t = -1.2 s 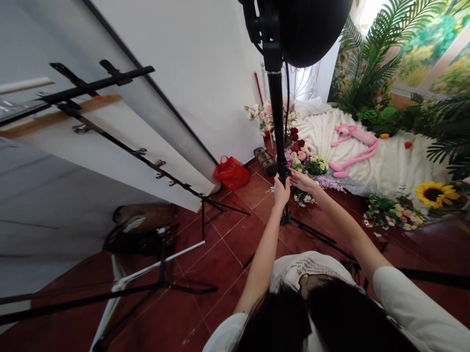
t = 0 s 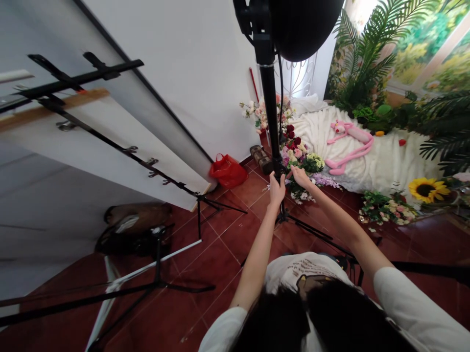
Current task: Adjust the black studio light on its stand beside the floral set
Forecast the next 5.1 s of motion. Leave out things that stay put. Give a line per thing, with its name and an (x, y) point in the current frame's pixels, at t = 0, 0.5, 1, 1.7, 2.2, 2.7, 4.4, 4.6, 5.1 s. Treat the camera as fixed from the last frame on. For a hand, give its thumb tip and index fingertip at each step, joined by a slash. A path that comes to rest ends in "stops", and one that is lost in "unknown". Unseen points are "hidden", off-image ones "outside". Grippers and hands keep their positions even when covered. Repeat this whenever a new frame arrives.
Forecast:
black studio light with round reflector on stand: (271, 106) (270, 95) (266, 75) (267, 73) (265, 72) (267, 68) (271, 82) (315, 199) (315, 199)
left hand: (283, 175)/(278, 172) (281, 172)/(277, 169) (278, 162)/(278, 160) (278, 159)/(278, 154) (278, 159)/(278, 154) (277, 166)/(280, 162) (285, 183)/(277, 177) (302, 209)/(291, 201) (368, 221)/(370, 225)
right hand: (288, 165)/(289, 175) (289, 191)/(288, 190) (289, 174)/(285, 169) (285, 167)/(282, 170) unknown

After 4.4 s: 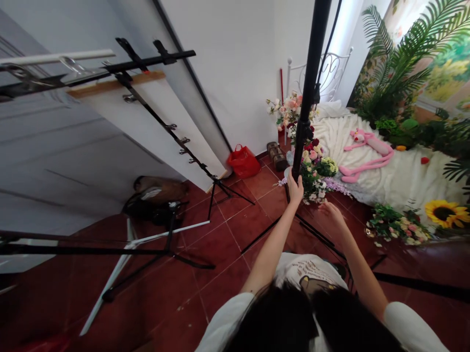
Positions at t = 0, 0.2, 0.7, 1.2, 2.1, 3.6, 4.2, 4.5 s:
black studio light with round reflector on stand: (311, 78) (326, 190) stops
black studio light with red stripe on stand: (433, 287) (433, 287) (433, 287) outside outside outside outside outside
left hand: (300, 177)/(294, 170) (311, 206)/(302, 197) (378, 228)/(379, 233) outside outside outside outside outside
right hand: (324, 202)/(324, 204) (342, 219)/(342, 221) (388, 263)/(382, 263) (460, 324)/(451, 321) outside outside outside outside

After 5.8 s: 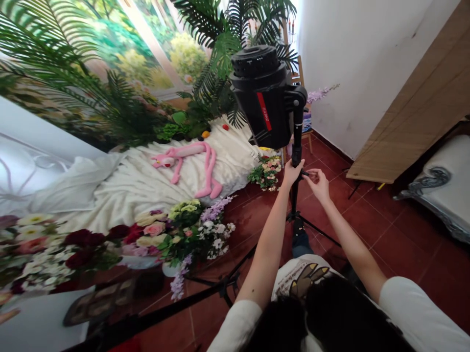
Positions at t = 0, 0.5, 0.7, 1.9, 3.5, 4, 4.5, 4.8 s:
left hand: (305, 160)/(301, 164) (305, 160)/(300, 164) (305, 159)/(300, 164) (276, 216)/(277, 218) outside outside outside outside

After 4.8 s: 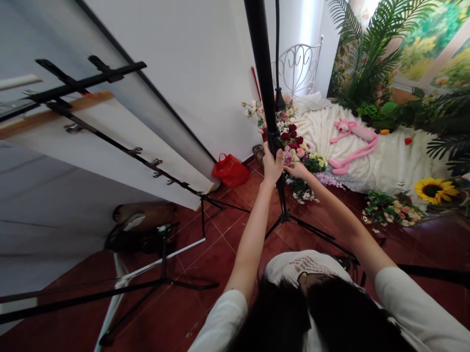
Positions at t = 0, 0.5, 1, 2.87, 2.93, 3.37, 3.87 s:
black studio light with round reflector on stand: (266, 83) (266, 87) (267, 92) (273, 106) stops
left hand: (278, 150)/(276, 140) (279, 150)/(276, 140) (283, 157)/(277, 152) (281, 169)/(282, 166) stops
right hand: (283, 168)/(285, 172) (290, 173)/(288, 167) (297, 179)/(297, 174) (282, 166)/(287, 174) (282, 167)/(287, 174) unknown

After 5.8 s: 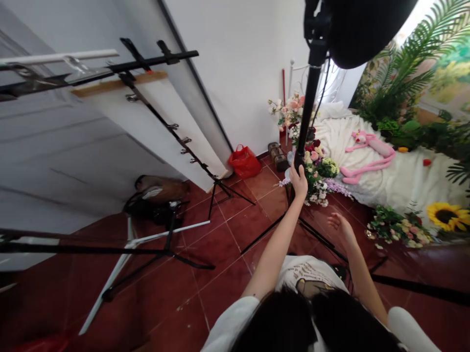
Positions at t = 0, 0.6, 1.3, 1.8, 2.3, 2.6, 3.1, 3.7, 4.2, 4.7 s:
black studio light with round reflector on stand: (309, 103) (357, 185) stops
black studio light with red stripe on stand: (430, 287) (430, 287) outside outside outside outside outside outside outside outside
left hand: (301, 166)/(297, 160) (397, 215)/(398, 216) unknown

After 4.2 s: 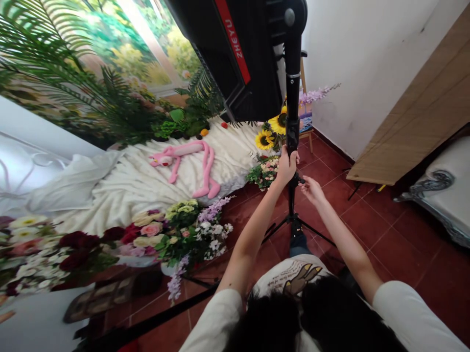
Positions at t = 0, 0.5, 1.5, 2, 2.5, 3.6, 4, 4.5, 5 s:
black studio light with red stripe on stand: (293, 98) (293, 97) (295, 103) (296, 108) (277, 208) stops
left hand: (294, 150)/(296, 151) (294, 150)/(296, 146) (296, 184)/(289, 167) (292, 212)/(297, 207) (178, 274)/(187, 264) (83, 342)/(80, 344) (79, 346)/(78, 344) outside/(72, 351) outside
right hand: (302, 177)/(304, 177) (302, 179)/(303, 181) (303, 175)/(302, 185) (306, 176)/(304, 186) (229, 221)/(235, 223) unknown

